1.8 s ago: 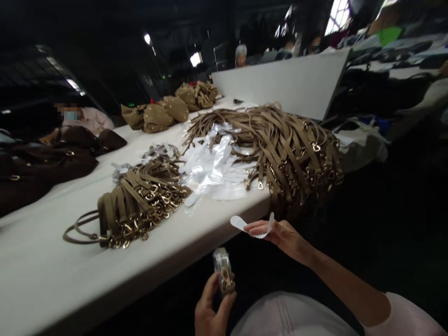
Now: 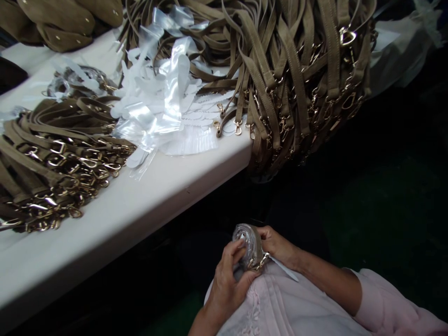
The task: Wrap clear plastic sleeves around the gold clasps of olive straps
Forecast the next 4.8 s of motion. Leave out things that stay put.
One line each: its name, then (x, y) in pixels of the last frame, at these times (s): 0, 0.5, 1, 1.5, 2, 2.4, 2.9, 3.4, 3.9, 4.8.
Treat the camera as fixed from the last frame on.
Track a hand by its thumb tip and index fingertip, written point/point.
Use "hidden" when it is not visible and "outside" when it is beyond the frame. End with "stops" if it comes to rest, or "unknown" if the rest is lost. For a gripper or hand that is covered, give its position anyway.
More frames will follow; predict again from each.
coiled olive strap in clear plastic: (248, 245) (252, 247) (240, 243) (230, 244) (213, 247) (210, 247) (210, 245) (209, 241) (209, 241) (205, 240)
white serrated plastic tie: (278, 264) (280, 253) (271, 260) (224, 244) (205, 249) (236, 272) (238, 268) (226, 255) (218, 263) (204, 245)
left hand: (253, 269)/(241, 239) (260, 270)/(241, 230) (247, 263)/(241, 243) (236, 263)/(232, 247) (221, 263)/(217, 254) (217, 264)/(215, 257) (216, 262)/(210, 245) (217, 254)/(213, 243) (216, 257)/(212, 245) (199, 251)/(202, 247)
right hand: (247, 247)/(245, 249) (255, 246)/(250, 252) (244, 247)/(242, 245) (233, 251)/(232, 250) (221, 264)/(216, 257) (219, 265)/(218, 258) (218, 261)/(214, 261) (218, 260)/(224, 247) (218, 261)/(211, 262) (207, 248)/(212, 250)

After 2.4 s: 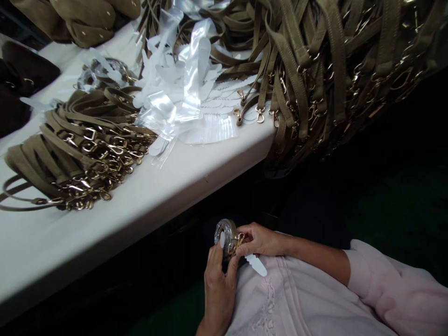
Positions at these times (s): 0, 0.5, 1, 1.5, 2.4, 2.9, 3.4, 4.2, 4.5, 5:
coiled olive strap in clear plastic: (227, 236) (227, 234) (225, 231) (226, 230) (221, 229) (209, 229) (208, 230) (207, 229) (207, 231) (206, 234)
white serrated plastic tie: (253, 262) (255, 259) (243, 245) (235, 252) (220, 234) (212, 234) (211, 237) (209, 234) (210, 238) (208, 239)
left hand: (233, 253)/(231, 246) (233, 251)/(227, 235) (233, 244)/(229, 233) (232, 246)/(228, 235) (216, 239)/(218, 236) (210, 237)/(212, 237) (207, 238)/(209, 236) (210, 239)/(212, 234) (207, 243)/(210, 240) (207, 240)/(207, 240)
right hand: (237, 254)/(234, 248) (236, 250)/(230, 250) (235, 248)/(240, 238) (237, 250)/(229, 250) (224, 237)/(229, 239) (214, 234)/(213, 235) (212, 232)/(214, 233) (213, 232)/(214, 234) (212, 233)/(215, 236) (210, 235)/(213, 237)

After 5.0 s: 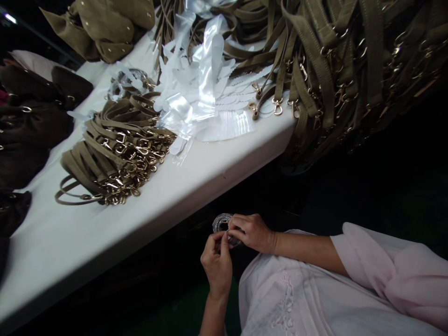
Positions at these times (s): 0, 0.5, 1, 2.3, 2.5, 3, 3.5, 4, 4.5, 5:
coiled olive strap in clear plastic: (225, 229) (224, 229) (224, 230) (225, 237) (225, 237) (228, 241) (227, 242) (226, 242) stops
white serrated plastic tie: (227, 234) (226, 234) (229, 232) (230, 242) (231, 242) (233, 243) (231, 240) (230, 241) (230, 243) (227, 237)
left hand: (226, 235)/(226, 235) (226, 238)/(229, 237) (227, 235)/(224, 234) (235, 243)/(230, 242) (235, 244)/(230, 242) (233, 247)/(231, 239) (232, 243)/(231, 244) (232, 245)/(233, 247) (229, 246)/(229, 250) (234, 242)/(234, 251)
right hand: (228, 230)/(232, 232) (229, 232)/(231, 235) (231, 232)/(235, 236) (231, 240)/(230, 245) (232, 239)/(230, 244) (233, 239)/(232, 245) (237, 242)/(234, 241) (231, 238)/(233, 242) (234, 239)/(230, 240) (232, 238)/(233, 243)

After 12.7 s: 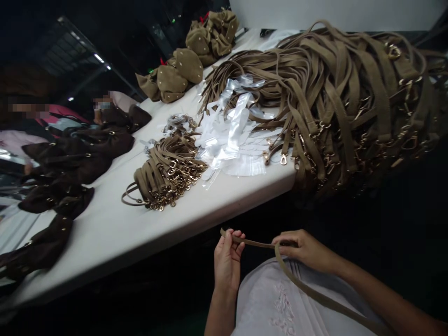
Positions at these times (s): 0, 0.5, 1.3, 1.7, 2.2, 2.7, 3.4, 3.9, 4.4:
short olive strap with gold buckle: (249, 242) (241, 251) (228, 258) (220, 254) (207, 248) (216, 264) (243, 265) (249, 258) (248, 261)
long olive strap: (301, 285) (312, 270) (301, 282) (305, 292) (317, 288) (325, 289) (332, 294) (338, 285) (326, 300)
left hand: (231, 232)/(231, 231) (214, 235)/(216, 231) (208, 231)/(214, 230) (197, 226)/(200, 227) (169, 228)/(168, 222) (192, 243)/(196, 235) (257, 271)/(260, 260) (243, 266)/(243, 255) (246, 268)/(248, 261)
right hand: (275, 249)/(272, 251) (299, 239)/(294, 237) (264, 243)/(266, 249) (258, 246)/(243, 230) (251, 267)/(251, 277) (250, 260)/(251, 271) (255, 258)/(264, 273) (263, 252)/(268, 266) (263, 254)/(262, 261)

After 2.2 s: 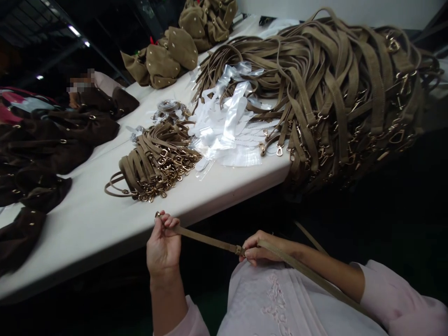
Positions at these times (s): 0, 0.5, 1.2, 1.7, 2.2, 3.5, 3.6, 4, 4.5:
short olive strap with gold buckle: (202, 238) (210, 254) (238, 253) (244, 247) (243, 250) (203, 245) (209, 248) (213, 244) (236, 242)
long olive strap: (308, 273) (317, 272) (323, 277) (328, 268) (317, 282) (312, 272) (313, 273) (322, 271) (325, 276)
left hand: (160, 219)/(160, 212) (185, 234)/(189, 226) (251, 259)/(255, 248) (237, 255)/(238, 244) (240, 257)/(242, 250) (188, 251)/(187, 244) (185, 251)/(183, 244) (180, 242)/(176, 237) (211, 241)/(209, 241)
right hand: (245, 255)/(245, 265) (245, 249)/(245, 259) (250, 247)/(258, 261) (258, 240)/(261, 254) (257, 242)/(257, 250) (246, 235)/(239, 217) (246, 234)/(238, 225) (254, 246)/(249, 260) (253, 246)/(248, 248)

